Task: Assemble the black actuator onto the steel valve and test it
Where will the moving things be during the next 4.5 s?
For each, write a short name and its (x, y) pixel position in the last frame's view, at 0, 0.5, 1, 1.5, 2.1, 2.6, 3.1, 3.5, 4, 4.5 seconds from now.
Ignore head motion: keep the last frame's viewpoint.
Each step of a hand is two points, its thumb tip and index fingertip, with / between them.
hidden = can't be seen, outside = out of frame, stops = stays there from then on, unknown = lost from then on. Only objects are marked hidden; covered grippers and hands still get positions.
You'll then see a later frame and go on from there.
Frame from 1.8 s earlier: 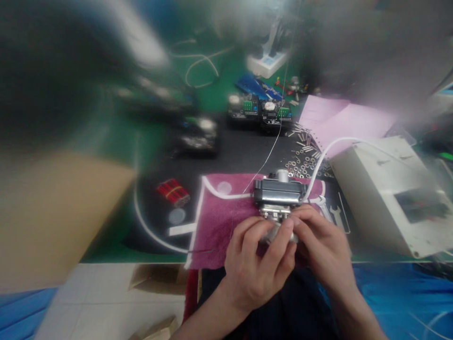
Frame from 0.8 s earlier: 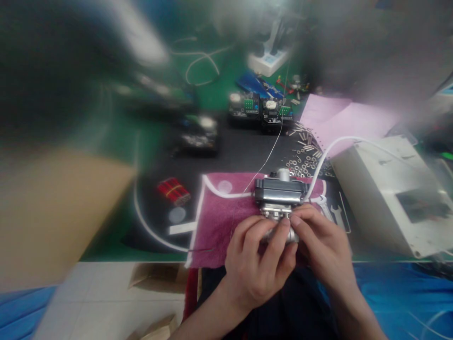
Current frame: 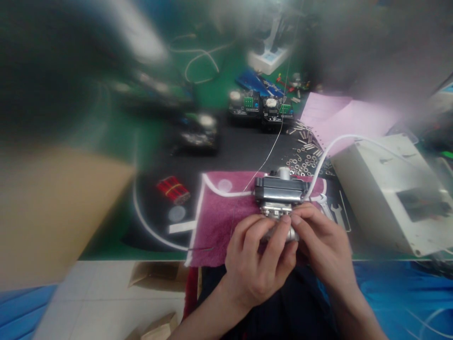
right hand: (293, 219)/(291, 223) (293, 219)/(290, 223) (293, 218)/(290, 222) (293, 218)/(290, 223) (294, 218)/(290, 222) (294, 218)/(290, 222) (293, 217)/(290, 222) (294, 217)/(290, 221) (319, 223)/(314, 224) unknown

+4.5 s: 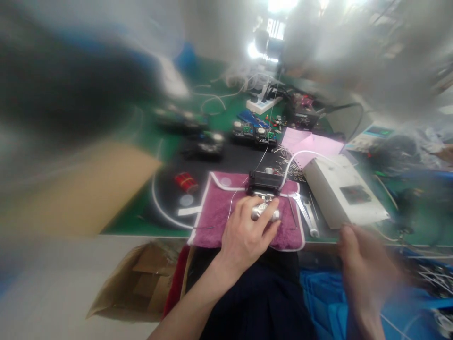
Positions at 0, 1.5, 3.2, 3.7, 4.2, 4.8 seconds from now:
black actuator with steel valve: (265, 192) (257, 196) (258, 193) stops
small open-end wrench: (311, 212) (311, 212) (313, 227) (303, 218) (289, 205) (286, 209)
left hand: (273, 222)/(275, 200) (249, 224)/(261, 206) stops

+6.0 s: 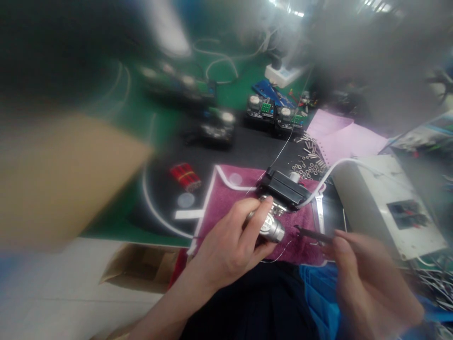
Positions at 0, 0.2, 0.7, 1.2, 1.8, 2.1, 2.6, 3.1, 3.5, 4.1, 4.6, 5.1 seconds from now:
small open-end wrench: (319, 237) (317, 236) (316, 231) (309, 224) (310, 224) (311, 224) (310, 222) (312, 224) (317, 232) (323, 224) (316, 222) (320, 225)
left hand: (268, 237)/(270, 201) (268, 237)/(275, 206) (269, 238)/(285, 221) (269, 238)/(287, 219) (270, 239)/(287, 219) (271, 240)/(287, 220) (270, 239)/(287, 219) (268, 239)/(285, 221) stops
right hand: (334, 240)/(338, 234) (334, 240)/(339, 236) (333, 234)/(335, 232) (322, 229)/(323, 226) (321, 228)/(317, 230) (317, 227)/(314, 231) (319, 225)/(319, 220) (318, 229)/(320, 223) (336, 240)/(334, 239) (342, 234)/(342, 233) (331, 229)/(332, 229) (345, 233)/(337, 236)

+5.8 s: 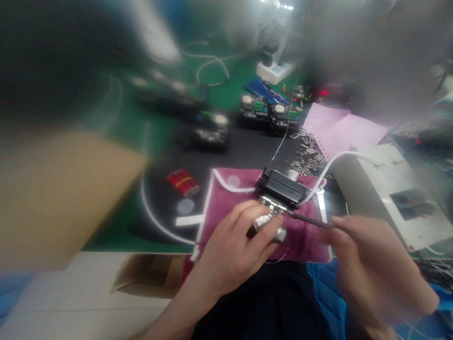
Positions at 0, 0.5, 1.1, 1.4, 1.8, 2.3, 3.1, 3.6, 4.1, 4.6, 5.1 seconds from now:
small open-end wrench: (316, 222) (311, 220) (309, 221) (301, 221) (295, 221) (298, 223) (301, 223) (301, 222) (315, 224) (307, 220) (303, 216)
right hand: (331, 229)/(332, 228) (317, 225)/(318, 221) (322, 232)/(323, 228) (309, 234)/(307, 228) (299, 234)/(296, 223) (306, 239)/(301, 230) (309, 239)/(308, 232) (309, 238)/(307, 232) (329, 235)/(330, 233) (318, 230)/(318, 227) (314, 227)/(314, 222)

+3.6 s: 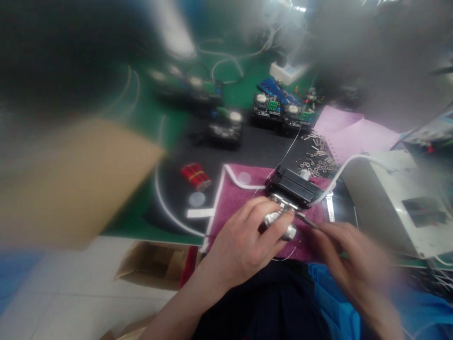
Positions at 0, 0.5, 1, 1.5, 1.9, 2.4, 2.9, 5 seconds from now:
small open-end wrench: (309, 222) (326, 224) (319, 219) (316, 214) (319, 214) (316, 213) (310, 217) (373, 231)
left hand: (280, 238)/(291, 214) (278, 236)/(289, 216) (277, 237)/(290, 217) (279, 238)/(290, 217) (279, 238)/(291, 216) (279, 238)/(290, 216) (278, 239)/(289, 216) (273, 232)/(289, 212)
right hand: (316, 238)/(315, 232) (339, 236)/(340, 234) (329, 229)/(329, 226) (326, 226)/(326, 221) (341, 228)/(340, 227) (329, 220)/(328, 216) (319, 227)/(321, 221) (396, 255)/(394, 246)

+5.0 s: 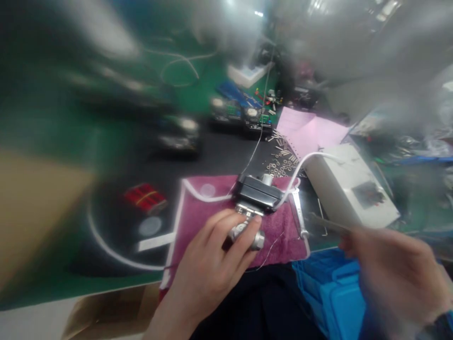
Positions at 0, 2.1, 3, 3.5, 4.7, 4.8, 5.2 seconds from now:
black actuator with steel valve: (255, 205) (256, 203) (257, 204) (258, 205) (267, 205) (269, 205) (279, 217)
small open-end wrench: (331, 226) (317, 209) stops
long shiny wrench: (299, 212) hidden (296, 232) (278, 227) (283, 228) (284, 228) hidden
left hand: (245, 244)/(257, 221) (252, 249)/(260, 225) (252, 249)/(258, 226) (252, 248)/(258, 227) (277, 208)/(250, 185) (280, 206)/(251, 189) (293, 224)/(267, 196)

